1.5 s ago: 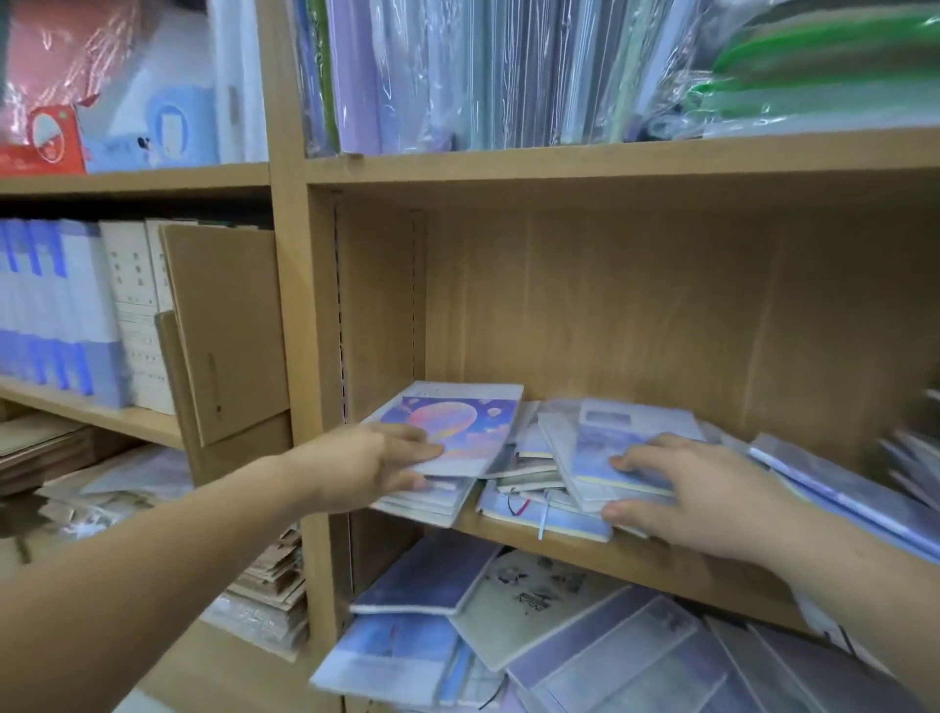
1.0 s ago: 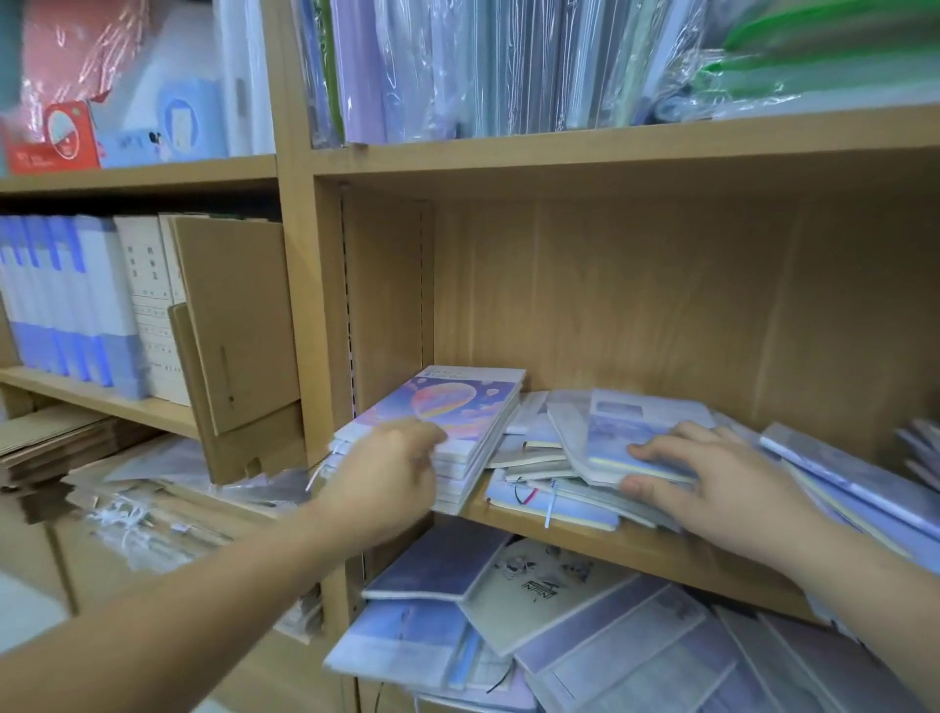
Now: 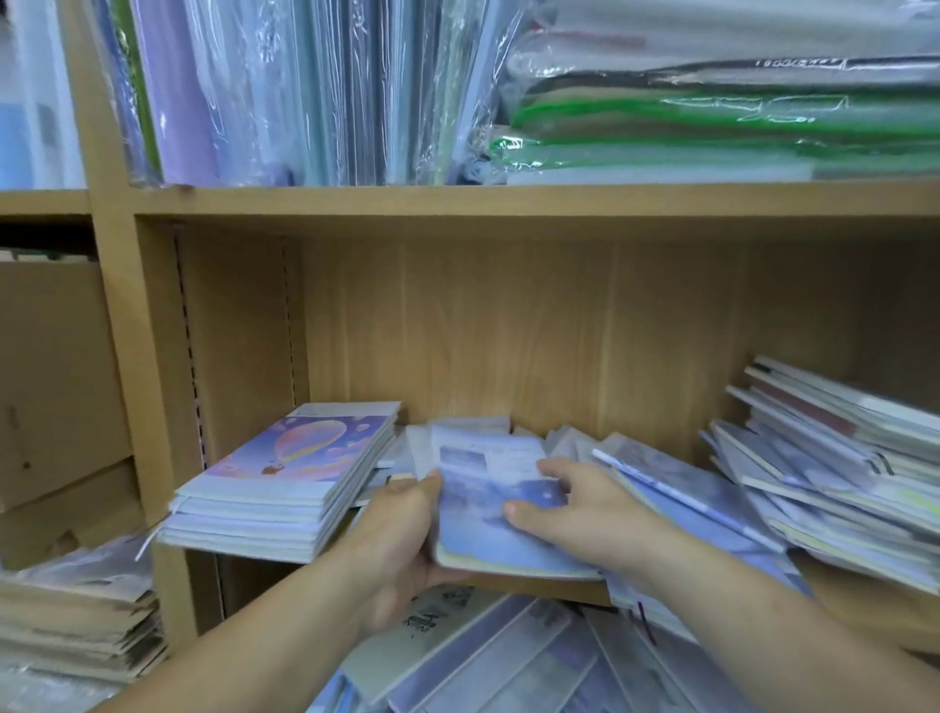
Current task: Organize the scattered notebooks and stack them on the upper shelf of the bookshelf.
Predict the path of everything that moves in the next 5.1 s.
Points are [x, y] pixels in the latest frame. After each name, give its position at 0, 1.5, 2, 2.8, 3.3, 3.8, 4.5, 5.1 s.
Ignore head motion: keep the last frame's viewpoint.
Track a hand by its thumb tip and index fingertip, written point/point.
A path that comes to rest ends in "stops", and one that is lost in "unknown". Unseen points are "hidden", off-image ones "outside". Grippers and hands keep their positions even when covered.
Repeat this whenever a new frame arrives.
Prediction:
bunch of small blue picture notebooks: [502, 500] [686, 443] [718, 479] [664, 410] [827, 386] [856, 380] stops
large blue watercolor notebooks: [705, 551] [705, 551] [705, 551] [705, 551] [705, 551] [720, 566] [587, 487] [466, 482]
small purple patterned notebook: [687, 492] [687, 492] [687, 492] [687, 492] [673, 487] [658, 481] [670, 482] [686, 503]
left hand: [442, 475]/[472, 483] [748, 487]/[729, 457] [687, 487]/[679, 451] [655, 420]/[680, 422] [866, 356]/[875, 383] [617, 527]/[598, 566] [529, 471]/[536, 453] [370, 477]/[388, 468]
right hand: [501, 499]/[534, 453] [811, 453]/[845, 406] [828, 392]/[758, 399] [763, 412]/[784, 373] outside [745, 539]/[747, 540] [744, 527]/[769, 594] [526, 501]/[529, 497]

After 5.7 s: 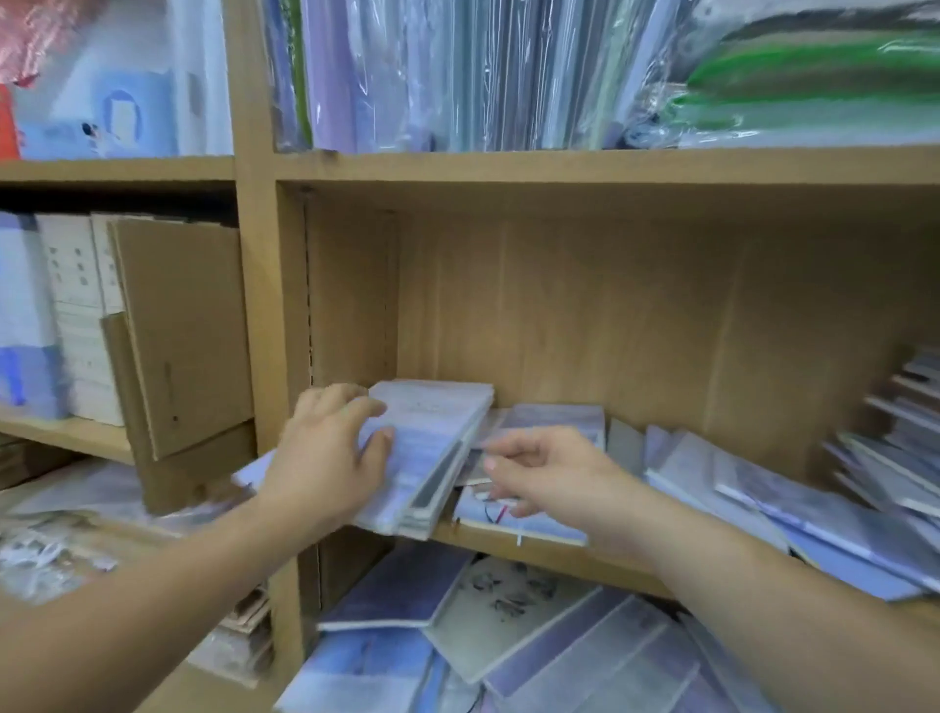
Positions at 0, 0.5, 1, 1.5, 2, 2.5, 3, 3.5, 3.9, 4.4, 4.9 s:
stack of large notebooks with balloon cover: [429, 503] [429, 503] [429, 503] [429, 503] [429, 503] [426, 445] [426, 447] [424, 439] [424, 395] [428, 478] [428, 478]
large blue watercolor notebooks: [389, 448] [365, 469] [384, 484] [385, 430] [391, 421] [398, 412] [404, 409] [403, 404] [411, 365] [413, 421] [413, 421]
small pale lavender notebook: hidden hidden hidden hidden [498, 429] [498, 429] [498, 429] [489, 433] [476, 385] [591, 428] [602, 422]
small blue notebook with gray picture: [551, 426] [551, 426] [551, 426] [551, 426] [551, 426] [576, 435] [568, 453] [568, 453] [568, 453] [568, 453] [596, 446]
left hand: [385, 433]/[379, 420] [570, 527]/[539, 460] [431, 449]/[425, 456] [373, 479]/[403, 437] [430, 543]/[455, 488] [434, 467]/[461, 429] [428, 481]/[452, 424] [430, 474]/[451, 417] [422, 424]/[425, 361] [526, 479]/[511, 443] [561, 405]/[547, 421]
right hand: [487, 468]/[487, 465] [726, 543]/[714, 513] [459, 479]/[450, 439] [481, 451]/[481, 437] [513, 543]/[488, 465] [561, 531]/[531, 477] [498, 444]/[511, 433] [484, 447]/[504, 437] [536, 339]/[519, 340] [641, 449]/[655, 447] [650, 449]/[643, 449]

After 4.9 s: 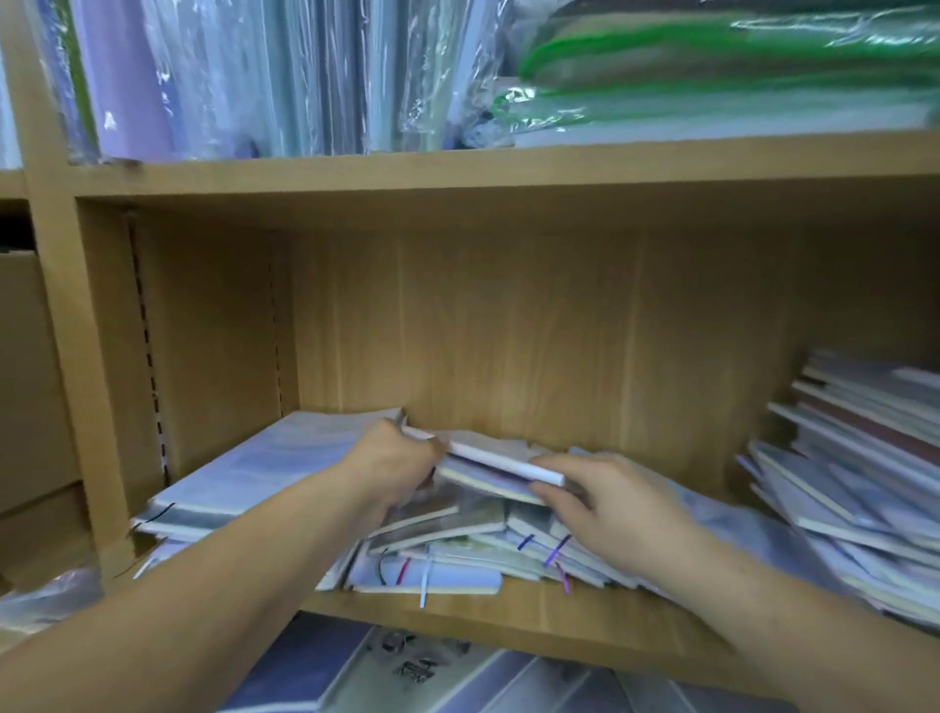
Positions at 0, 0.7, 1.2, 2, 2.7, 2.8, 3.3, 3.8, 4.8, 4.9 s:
small pale lavender notebook: [485, 453] [658, 492] [630, 502] outside outside stops
small blue notebook with gray picture: [488, 478] [573, 512] [609, 539] outside [882, 371] stops
small purple patterned notebook: [749, 537] [749, 537] [749, 537] [749, 537] [712, 531] [738, 545] [712, 534] [698, 550] [581, 505] [574, 475]
small plain blue notebook: [749, 608] [749, 608] [749, 608] [749, 608] [749, 608] [749, 608] [749, 608] [751, 641] [637, 574] [638, 542]
left hand: [445, 436]/[433, 454] [582, 533]/[604, 513] [603, 516]/[594, 510] outside [716, 530]/[687, 522] [714, 504]/[705, 506] [699, 534]/[716, 599] [783, 631]/[733, 569] [594, 537]/[624, 525] [577, 482]/[609, 490]
right hand: [534, 481]/[532, 479] [651, 538]/[645, 523] [672, 595]/[640, 508] outside [813, 574]/[791, 545] [812, 597]/[812, 578] [832, 590]/[815, 586] [828, 682]/[802, 624] [688, 641]/[659, 527] [680, 592]/[665, 497]

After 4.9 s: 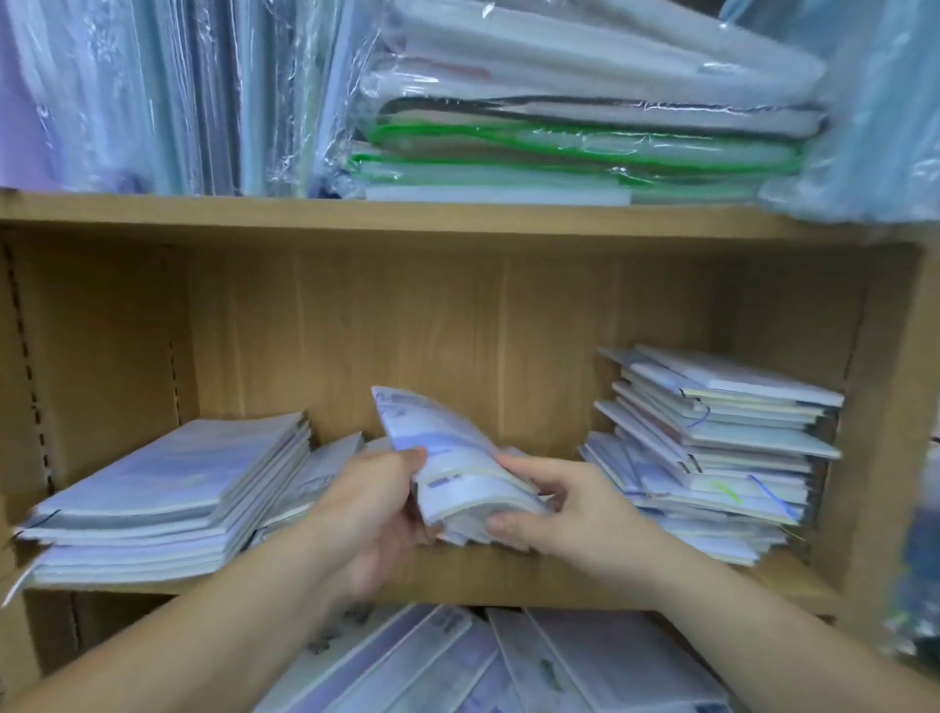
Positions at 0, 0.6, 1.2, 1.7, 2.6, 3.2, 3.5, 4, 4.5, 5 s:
small purple patterned notebook: [452, 459] [683, 350] [706, 351] stops
small plain blue notebook: [467, 497] [730, 361] [752, 374] hidden hidden hidden hidden hidden hidden hidden
gray-white notebooks with purple ribbons: [496, 486] [496, 486] [496, 486] [483, 480] [556, 503] [564, 543] stops
bunch of blue and green illustrated notebooks: [408, 514] [408, 514] [408, 514] [408, 514] [408, 514] [419, 479] [409, 478] [373, 468] [391, 429] [529, 474]
bunch of notebooks with white calligraphy cover: [316, 478] [316, 478] [316, 478] [316, 478] [316, 478] [316, 478] [316, 478] [326, 469] [325, 466] [342, 499]
left hand: [425, 456]/[450, 461] [659, 328]/[660, 347] [426, 480]/[418, 505] [444, 447]/[426, 469] [396, 498]/[389, 495] [404, 524]/[405, 495] [399, 516]/[408, 486] [354, 499]/[333, 464] [310, 465]/[297, 480] [375, 536]/[378, 501]
right hand: [483, 525]/[490, 463] [765, 352]/[765, 338] [522, 484]/[526, 472] [477, 520]/[495, 495] [452, 551]/[466, 518] [439, 520]/[454, 471] [399, 541]/[419, 491] [403, 501]/[400, 478] [432, 429]/[405, 408] [553, 522]/[537, 486]

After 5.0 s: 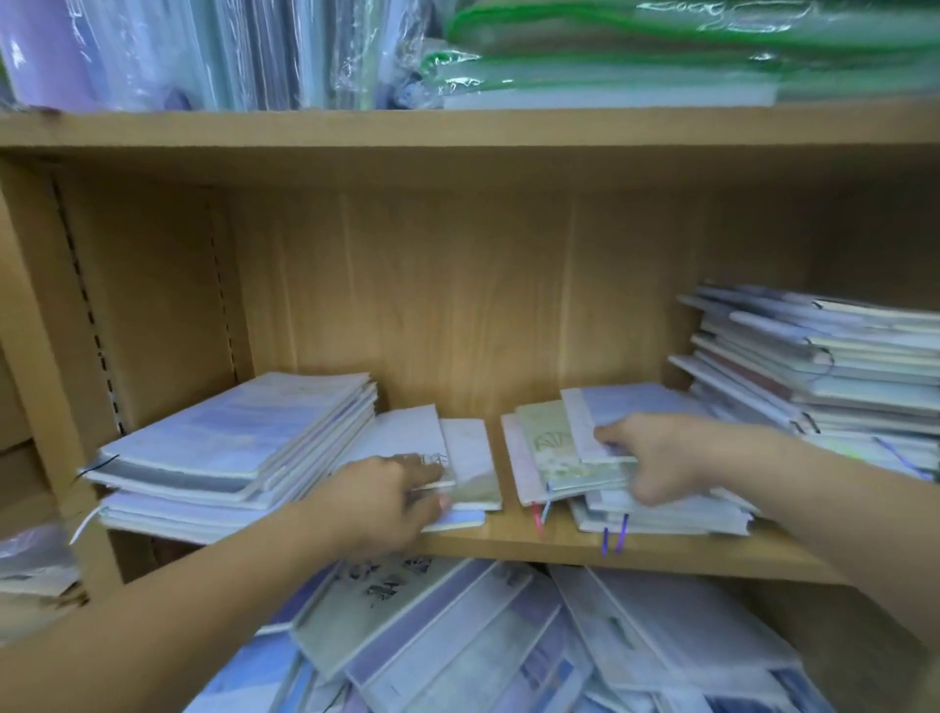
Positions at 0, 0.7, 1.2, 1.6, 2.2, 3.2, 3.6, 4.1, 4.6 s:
bunch of blue and green illustrated notebooks: [609, 434] [589, 442] [589, 442] [589, 442] [589, 442] [591, 468] [627, 475] [645, 471] [633, 461]
bunch of notebooks with white calligraphy cover: [411, 456] [391, 460] [394, 475] [409, 474] [437, 467] [550, 366] [596, 415] [598, 402] [646, 412]
left hand: [444, 494]/[441, 459] [366, 553]/[366, 462] [352, 526]/[367, 477] [385, 481]/[393, 484] [399, 463]/[404, 491] [517, 396]/[512, 410] [577, 448]/[563, 462] [600, 435]/[585, 435] [543, 477]/[565, 472]
right hand: [636, 486]/[612, 447] [372, 556]/[401, 454] [374, 556]/[432, 493] [404, 535]/[435, 480] [432, 551]/[480, 505] [663, 463]/[649, 455] [690, 468]/[677, 428] [707, 469]/[695, 424] [622, 475]/[613, 401]

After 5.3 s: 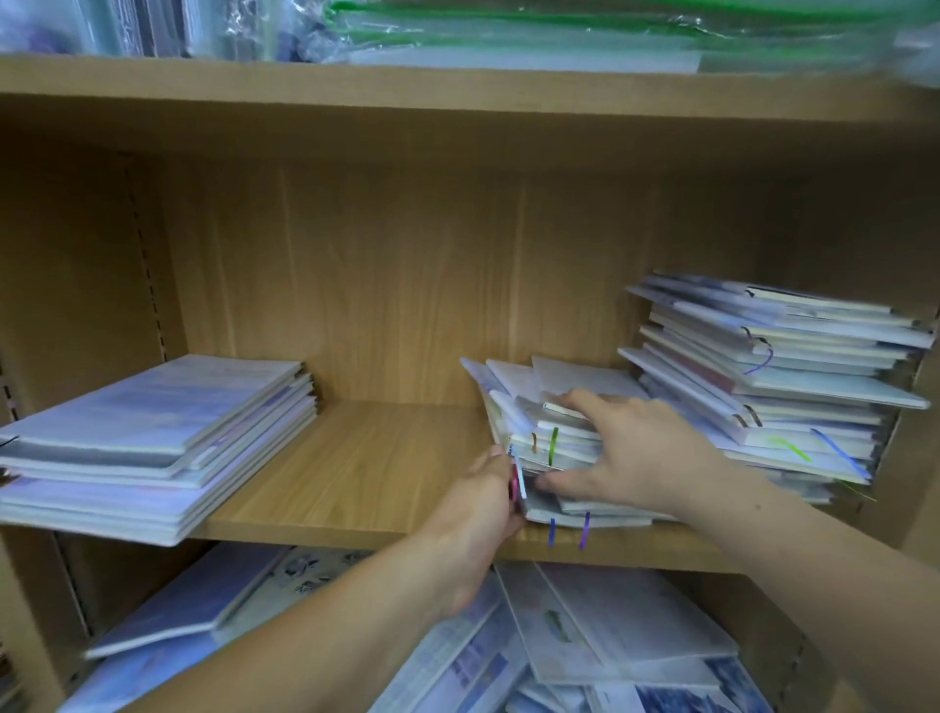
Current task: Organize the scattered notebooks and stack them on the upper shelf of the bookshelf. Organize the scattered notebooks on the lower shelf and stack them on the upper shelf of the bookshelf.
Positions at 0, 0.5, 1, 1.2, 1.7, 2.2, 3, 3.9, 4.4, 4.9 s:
gray-white notebooks with purple ribbons: [585, 509] [603, 494] [566, 509] [510, 502] stops
bunch of blue and green illustrated notebooks: [566, 448] [568, 420] [538, 430] [512, 444] [554, 476] [556, 464] [564, 437] stops
bunch of notebooks with white calligraphy cover: [558, 400] [558, 389] [539, 395] [522, 400] [559, 407] [561, 402] [565, 393] stops
cream notebook with black drawings: [301, 576] [301, 576] [301, 576] [301, 576] [301, 576] [301, 576] [301, 576] [305, 584] [365, 616] [400, 620]
bunch of lavender plastic-covered notebooks: [408, 638] [408, 638] [408, 638] [408, 638] [408, 638] [408, 638] [408, 638] [408, 638] outside outside
left hand: [516, 460]/[552, 452] [583, 477]/[562, 466] [512, 474]/[507, 467] [433, 464]/[431, 458] [504, 426]/[510, 402] [459, 513]/[425, 534] [452, 577]/[455, 517] [246, 635]/[219, 643] [337, 678]/[300, 674] [320, 620]/[302, 628]
right hand: [536, 473]/[552, 396] [562, 437]/[559, 377] [519, 452]/[514, 375] [488, 469]/[485, 393] [539, 507]/[533, 425] [520, 491]/[527, 410] [493, 549]/[507, 504] [345, 681]/[362, 651] [362, 659]/[403, 607] [445, 667]/[440, 613]

